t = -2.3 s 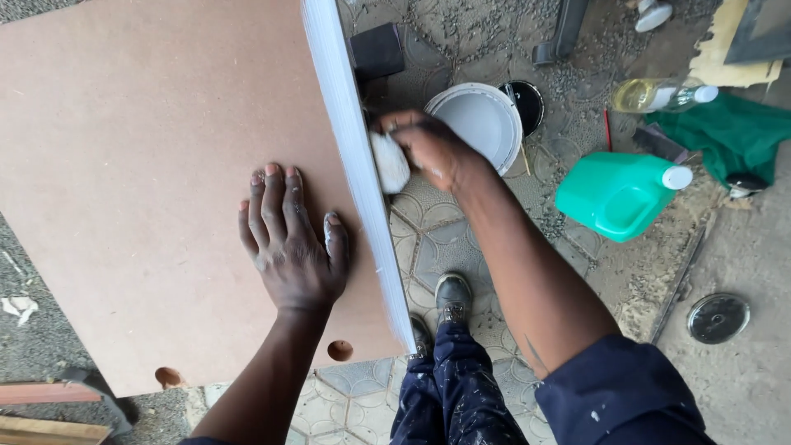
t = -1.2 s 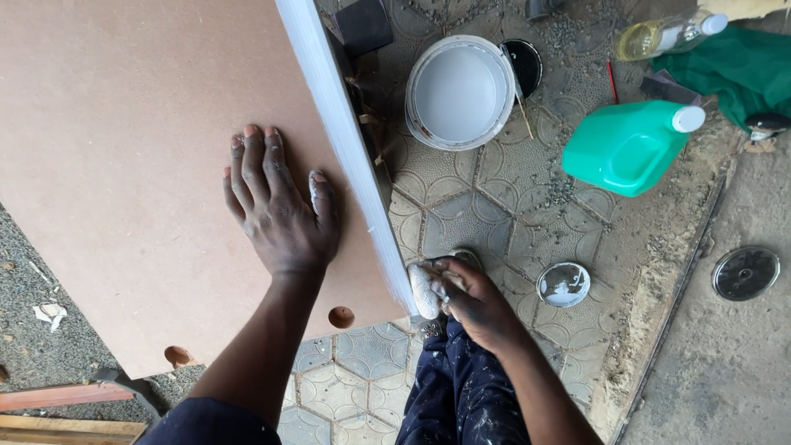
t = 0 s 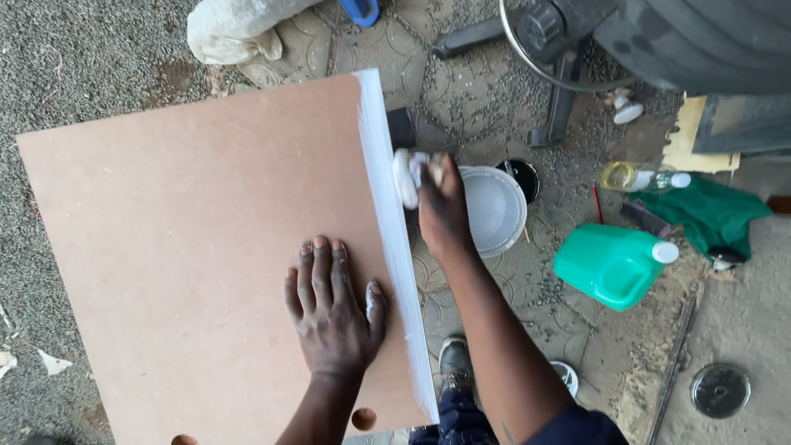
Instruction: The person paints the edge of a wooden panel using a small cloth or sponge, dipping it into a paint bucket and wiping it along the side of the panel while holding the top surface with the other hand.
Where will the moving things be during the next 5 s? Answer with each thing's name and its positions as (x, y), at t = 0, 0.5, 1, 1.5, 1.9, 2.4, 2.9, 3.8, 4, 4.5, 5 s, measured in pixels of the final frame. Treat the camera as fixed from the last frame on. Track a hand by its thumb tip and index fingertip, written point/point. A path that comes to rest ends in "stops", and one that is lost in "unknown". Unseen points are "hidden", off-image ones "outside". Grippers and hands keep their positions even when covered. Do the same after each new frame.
paint-soaked white cloth pad: (408, 178) (404, 122) (455, 435) (422, 250) (407, 31) (416, 178) (453, 421) (379, 124) (396, 20) (478, 173) (467, 197)
right hand: (423, 163)/(419, 162) (415, 112)/(419, 91) (468, 428)/(459, 409) (433, 249)/(434, 246) (422, 30)/(413, 10) (395, 162)/(386, 164) (445, 388)/(437, 393) (420, 126)/(383, 113) (415, 25)/outside (483, 162)/(480, 160) (463, 201)/(469, 195)

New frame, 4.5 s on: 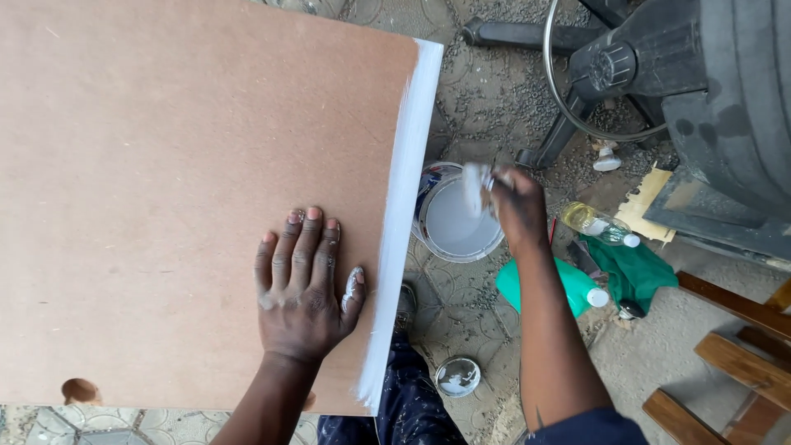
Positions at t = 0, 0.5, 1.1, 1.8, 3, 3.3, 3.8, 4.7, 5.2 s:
paint-soaked white cloth pad: (476, 188) (450, 202) (449, 217) (456, 228) (444, 226) (443, 229) (424, 332) (403, 323) (405, 277)
right hand: (485, 180)/(482, 176) (446, 205)/(452, 200) (465, 206)/(463, 212) (461, 213)/(460, 226) (441, 210)/(444, 214) (437, 228)/(443, 228) (449, 347)/(430, 305) (425, 328)/(412, 309) (420, 287)/(415, 263)

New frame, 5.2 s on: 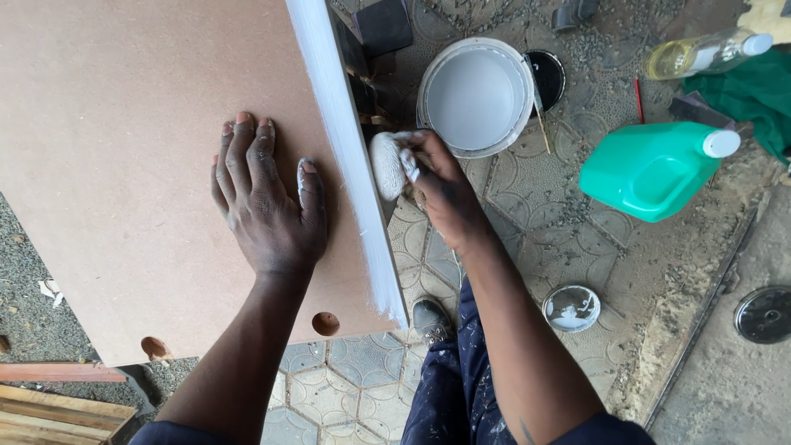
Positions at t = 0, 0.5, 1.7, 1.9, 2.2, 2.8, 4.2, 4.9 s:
paint-soaked white cloth pad: (389, 166) (392, 206) (348, 41) (411, 280) (442, 338) outside outside (391, 148)
right hand: (407, 171)/(398, 149) (390, 196)/(374, 186) (348, 23)/(343, 7) (411, 266)/(414, 257) (458, 344)/(446, 317) outside outside (368, 119)/(357, 127)

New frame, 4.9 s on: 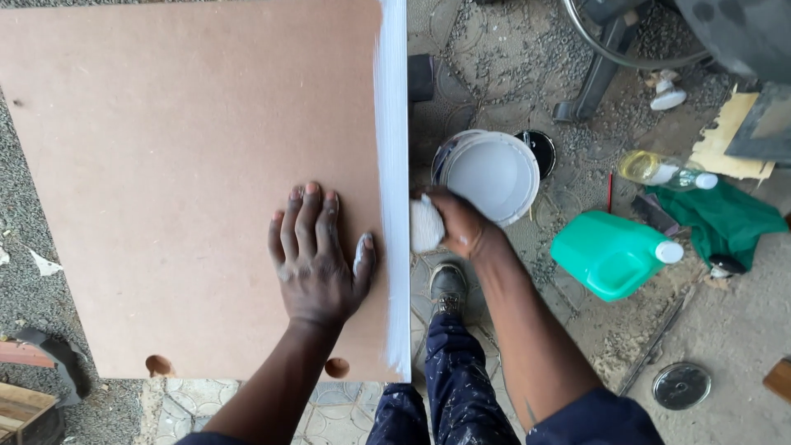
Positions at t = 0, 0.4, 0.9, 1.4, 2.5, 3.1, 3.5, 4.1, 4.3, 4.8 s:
paint-soaked white cloth pad: (426, 225) (423, 373) (430, 273) outside (397, 220) outside (424, 276) (441, 56) (420, 51) (421, 303)
left hand: (367, 235)/(332, 194) (366, 239)/(330, 199) (366, 241)/(329, 200) (360, 232)/(326, 190) (347, 248)/(329, 200) (354, 238)/(331, 191) stops
right hand: (412, 198)/(400, 201) (421, 346)/(407, 347) (414, 239)/(401, 246) outside (425, 233)/(393, 225) outside (420, 258)/(431, 237) (461, 64)/(450, 45) (404, 30)/(418, 56) (413, 275)/(395, 277)

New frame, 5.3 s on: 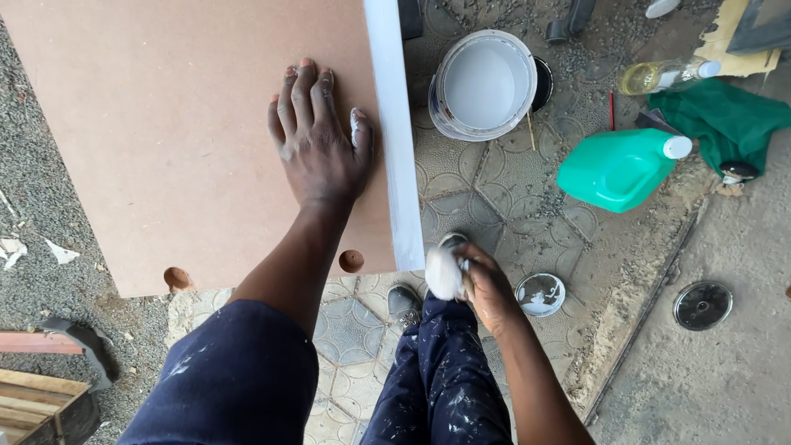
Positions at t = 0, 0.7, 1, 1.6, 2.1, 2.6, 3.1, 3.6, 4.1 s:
paint-soaked white cloth pad: (444, 273) (417, 311) (359, 311) (381, 244) (390, 58) (358, 150) (400, 72) (485, 86) (476, 65)
brown wooden panel with two hinge holes: (216, 68) (216, 68) (216, 68) (194, 113) (228, 110) (221, 104) (199, 86) stops
left hand: (358, 112)/(328, 72) (333, 116)/(320, 86) (265, 247)/(274, 242) (231, 315)/(253, 319) (378, 276)/(391, 258) (374, 288)/(371, 287) (427, 260)/(424, 275) outside/(328, 6) outside/(319, 6)
right hand: (457, 259)/(446, 253) (443, 289)/(413, 273) (382, 298)/(368, 276) (406, 257)/(410, 238) (425, 56)/(422, 43) (392, 144)/(385, 127) (435, 73)/(422, 49) (480, 81)/(496, 69) (473, 68)/(482, 60)

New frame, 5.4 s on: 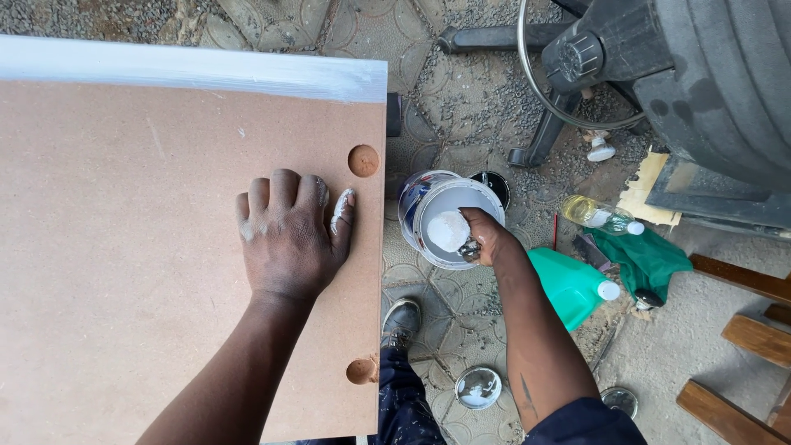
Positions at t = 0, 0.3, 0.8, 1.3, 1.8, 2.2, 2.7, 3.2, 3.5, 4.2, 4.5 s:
paint-soaked white cloth pad: (449, 231) (437, 219) (439, 280) (415, 326) (396, 392) (395, 308) (390, 318) (386, 404) (385, 410) (387, 361) (400, 122)
right hand: (445, 217)/(451, 228) (450, 212)/(451, 224) (456, 269)/(435, 250) (433, 330)/(428, 313) (404, 382)/(391, 381) (411, 320)/(394, 318) (405, 323)/(389, 320) (396, 395)/(392, 395) (394, 411)/(389, 410) (397, 341)/(394, 330) (412, 129)/(412, 115)

